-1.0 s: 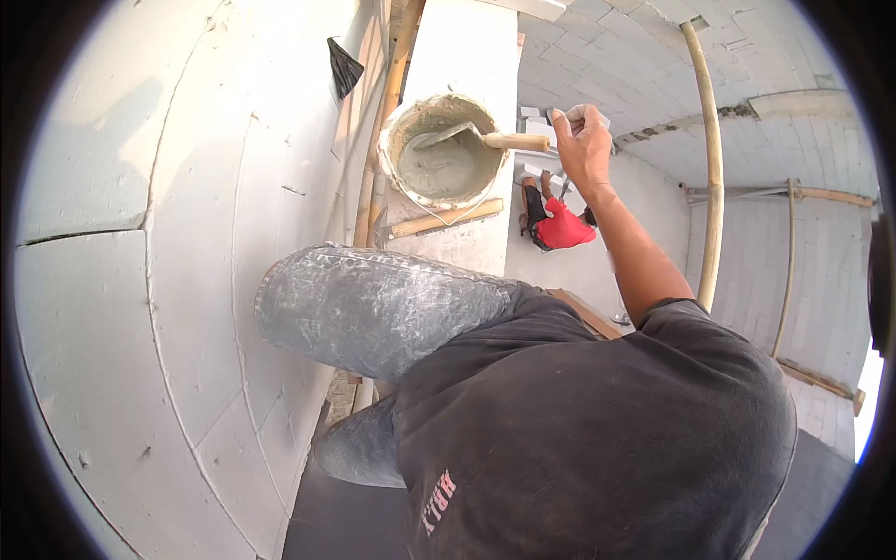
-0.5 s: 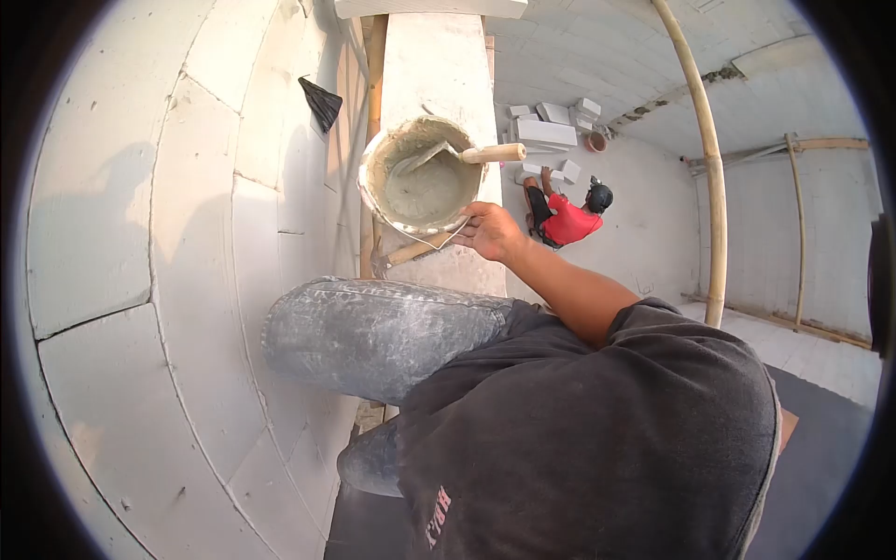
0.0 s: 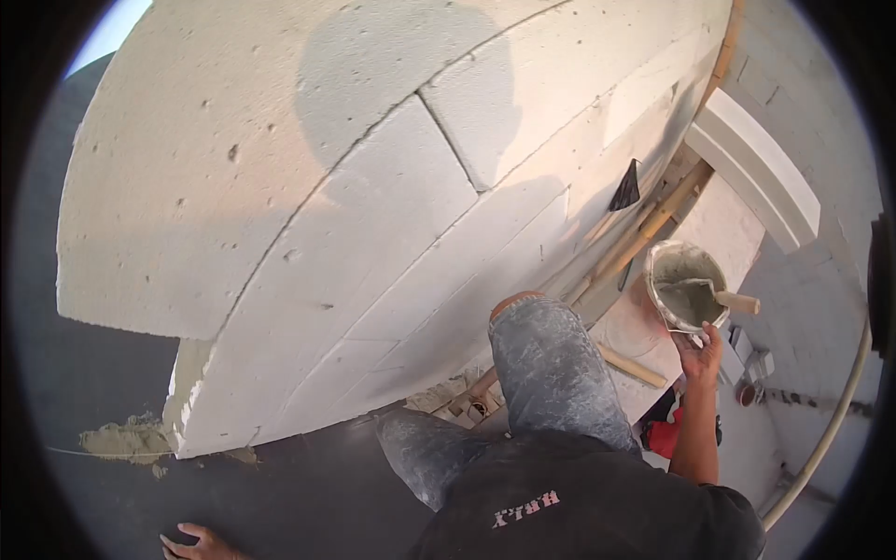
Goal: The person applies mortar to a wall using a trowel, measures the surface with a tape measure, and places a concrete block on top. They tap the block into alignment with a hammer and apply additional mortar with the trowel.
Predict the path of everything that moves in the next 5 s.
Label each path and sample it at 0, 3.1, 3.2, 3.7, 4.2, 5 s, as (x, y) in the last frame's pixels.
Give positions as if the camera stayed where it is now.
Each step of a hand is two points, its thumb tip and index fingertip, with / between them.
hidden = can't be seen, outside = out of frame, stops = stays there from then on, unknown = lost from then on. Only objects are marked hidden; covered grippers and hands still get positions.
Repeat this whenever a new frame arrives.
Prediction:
mortar bucket: (685, 287) (735, 236) stops
white concrete block: hidden hidden (671, 364) (677, 373) (609, 277) (273, 346)

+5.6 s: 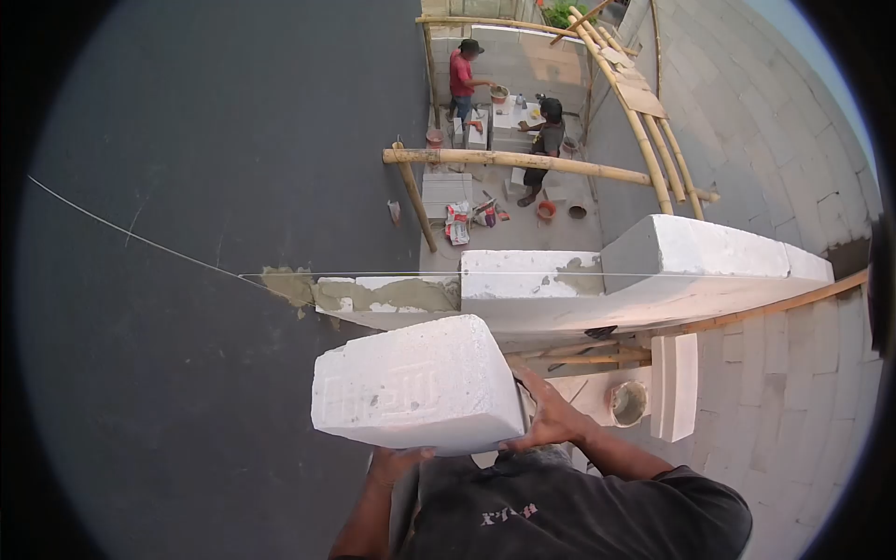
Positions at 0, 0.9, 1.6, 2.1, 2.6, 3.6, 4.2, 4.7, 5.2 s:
white concrete block: (417, 385) (427, 393) (379, 327) (366, 295) (371, 288) (371, 283) (369, 282) (363, 284) (358, 286)
left hand: (429, 456)/(417, 423) (422, 422)/(427, 360) (364, 345)/(399, 300) (343, 318)/(370, 264) (349, 306)/(369, 251) (362, 299)/(372, 248) (363, 298)/(372, 248) (357, 297)/(369, 248) (356, 289)/(366, 251)
right hand: (506, 445)/(503, 375) (455, 448)/(460, 423) (455, 410)/(490, 353) (445, 359)/(470, 318) (449, 339)/(457, 331) (527, 437)/(536, 436) (529, 436)/(536, 437) (533, 441)/(537, 444) (544, 441)/(554, 437)

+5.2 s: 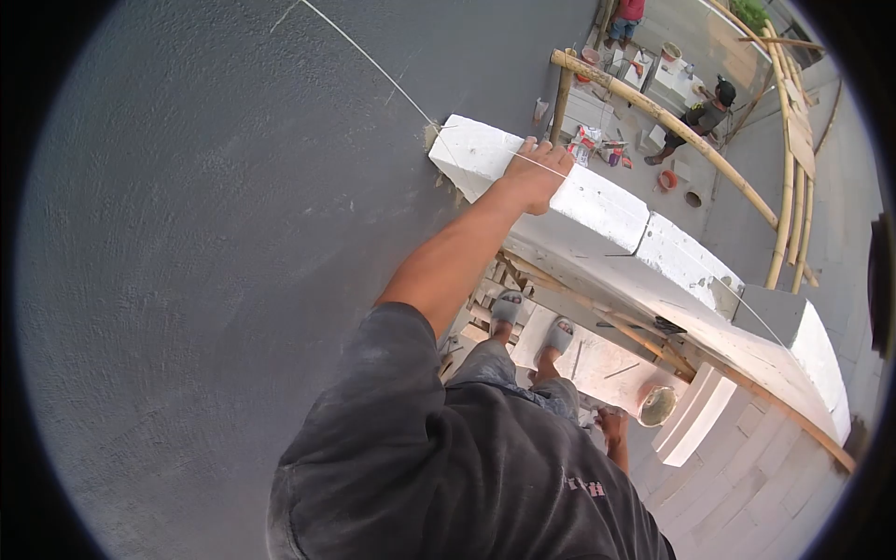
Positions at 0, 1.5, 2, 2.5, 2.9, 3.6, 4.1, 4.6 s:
white concrete block: (540, 189) hidden hidden hidden (570, 197) (563, 192) (549, 193) (537, 190)
claw hammer: hidden (625, 399) (626, 399) (628, 399) (622, 400) (690, 259) (651, 248) (667, 236)

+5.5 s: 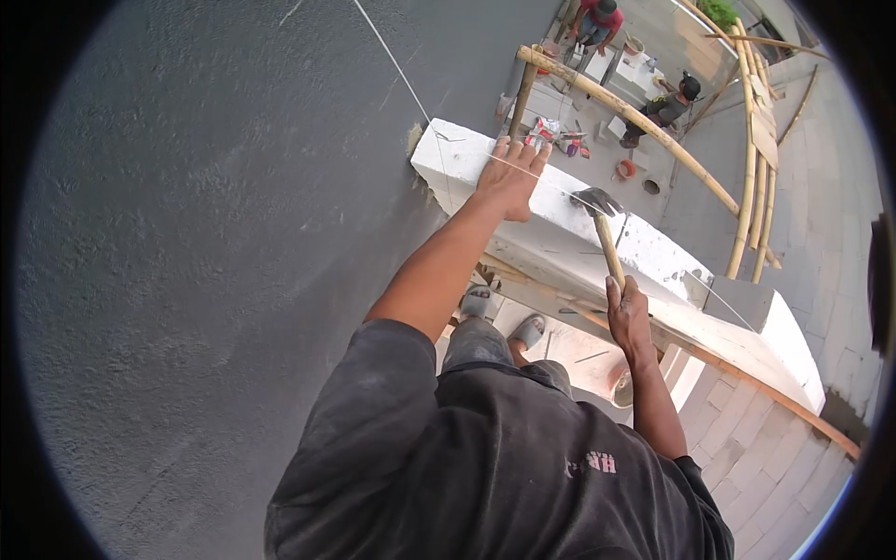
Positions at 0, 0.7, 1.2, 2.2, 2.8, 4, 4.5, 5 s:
white concrete block: (515, 189) (472, 179) (522, 196) (574, 218) (639, 289) stops
claw hammer: (605, 235) (606, 230) (608, 239) (609, 294) (600, 409) (572, 444) (561, 446) (585, 382)
left hand: (519, 197)/(546, 143) (518, 203)/(539, 142) (519, 200)/(546, 146) (523, 217)/(558, 160) (626, 292)/(660, 260) (675, 259)/(698, 240) (695, 264)/(702, 227) (675, 259)/(672, 220)
right hand: (615, 279)/(620, 290) (611, 271)/(614, 287) (615, 281)/(624, 293) (598, 346)/(600, 344) (582, 437)/(580, 441) (553, 462)/(550, 466) (544, 454)/(535, 456) (576, 384)/(568, 390)

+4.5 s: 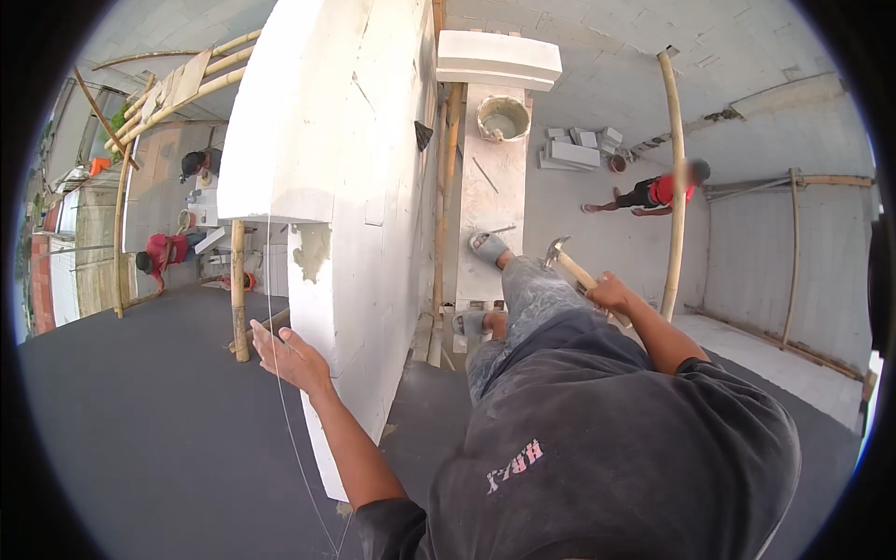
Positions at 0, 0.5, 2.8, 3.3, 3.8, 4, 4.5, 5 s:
mortar bucket: (503, 120) (503, 120) (503, 120) (499, 130) (493, 145) (489, 155) (438, 281) (425, 334)
wooden-handled trowel: (496, 129) (496, 129) hidden hidden hidden (484, 172) (451, 276) (451, 278)
claw hammer: (575, 270) (506, 213) hidden hidden hidden hidden outside outside
left hand: (282, 328)/(252, 322) (298, 323)/(273, 326) unknown
right hand: (587, 293)/(593, 296) (510, 224)/(522, 226) unknown

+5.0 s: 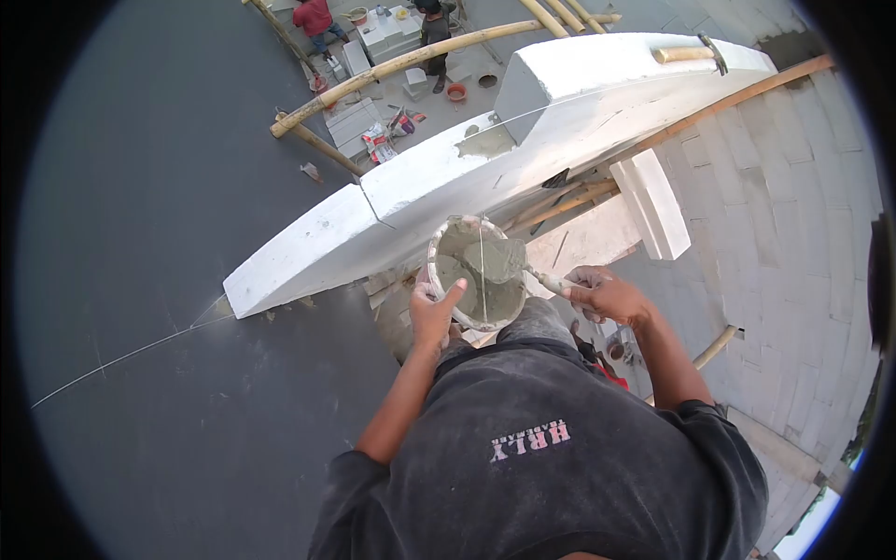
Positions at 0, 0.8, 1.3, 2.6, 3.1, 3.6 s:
mortar bucket: (477, 273) (432, 268) (409, 292) (394, 303) (413, 300) (401, 300)
wooden-handled trowel: (521, 267) (500, 288) (548, 252) (449, 236) (444, 262) (450, 313)
left hand: (468, 285)/(447, 285) (382, 291)/(391, 282) (366, 329)/(371, 319) (363, 333)/(365, 333) (373, 312)/(371, 310) (354, 308)/(356, 323)
right hand: (563, 294)/(567, 294) (555, 311)/(546, 301) (588, 302)/(586, 304) (488, 289)/(492, 294) (478, 273)/(480, 258) (492, 312)/(493, 302)

